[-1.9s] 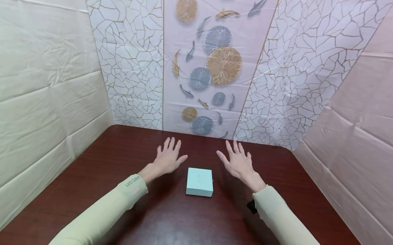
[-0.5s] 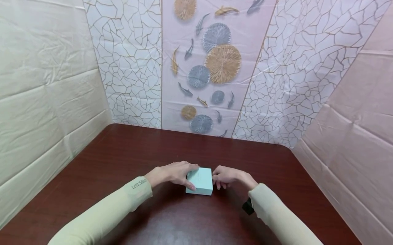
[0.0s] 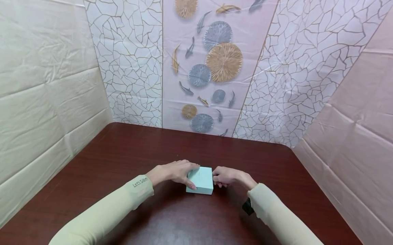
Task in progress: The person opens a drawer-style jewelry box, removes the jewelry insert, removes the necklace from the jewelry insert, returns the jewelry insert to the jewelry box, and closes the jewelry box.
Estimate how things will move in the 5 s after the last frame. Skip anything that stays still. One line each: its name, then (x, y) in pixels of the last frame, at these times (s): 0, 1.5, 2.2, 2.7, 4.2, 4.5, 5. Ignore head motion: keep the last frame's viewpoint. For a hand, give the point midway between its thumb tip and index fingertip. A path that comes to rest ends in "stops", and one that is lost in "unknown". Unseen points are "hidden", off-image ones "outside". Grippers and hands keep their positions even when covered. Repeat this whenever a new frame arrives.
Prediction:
right hand: (219, 181) (229, 181) (233, 181) (237, 181) (231, 179) (230, 174) (231, 170)

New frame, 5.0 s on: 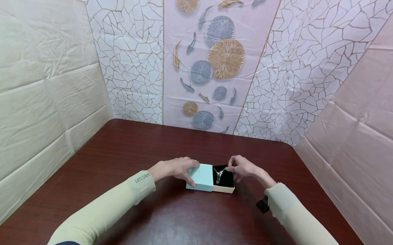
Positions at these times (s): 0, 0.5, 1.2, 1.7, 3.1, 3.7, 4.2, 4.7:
black square jewelry insert: (223, 176) (227, 171) (227, 151) (226, 147) (225, 148) (227, 149) stops
silver pendant necklace: (219, 174) (224, 169) (225, 149) (225, 145) (224, 142) (228, 134) (236, 130) (241, 131)
left hand: (201, 176) (201, 175) (220, 147) (220, 142) (224, 141) (224, 144) stops
right hand: (232, 168) (237, 163) (239, 144) (240, 138) (230, 135) (238, 128) (245, 126) (250, 124)

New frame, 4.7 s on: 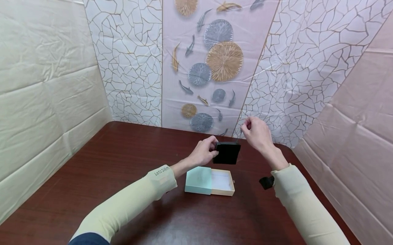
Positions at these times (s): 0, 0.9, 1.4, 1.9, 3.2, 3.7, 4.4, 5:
silver pendant necklace: (240, 133) (248, 134) (255, 134) (260, 135) (263, 148) (260, 153) (259, 157) (258, 161)
right hand: (248, 126) (257, 127) (264, 129) (269, 129) (274, 136) (274, 141) (274, 146) (272, 150)

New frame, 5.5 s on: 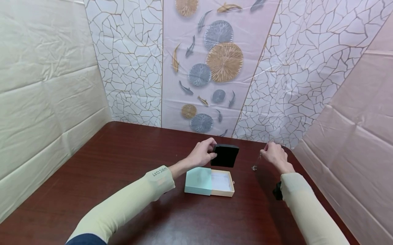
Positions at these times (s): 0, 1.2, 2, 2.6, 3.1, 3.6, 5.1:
black square jewelry insert: (225, 156) (225, 157) (224, 157) (224, 155) (221, 150) (226, 158) (222, 179)
left hand: (221, 151) (221, 152) (220, 152) (220, 150) (217, 145) (215, 162) (207, 178)
right hand: (269, 152) (263, 160) (262, 164) (261, 157) (239, 149) (241, 156) (234, 178)

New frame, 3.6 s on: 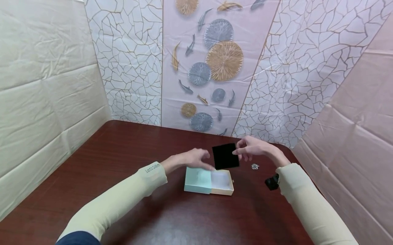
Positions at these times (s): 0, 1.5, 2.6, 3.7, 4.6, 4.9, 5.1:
black square jewelry insert: (225, 157) (221, 178) (221, 180) (220, 179) (216, 179) stops
left hand: (215, 161) (206, 177) stops
right hand: (240, 155) (233, 177) (223, 179) (238, 181) (230, 181) (227, 180) (226, 180)

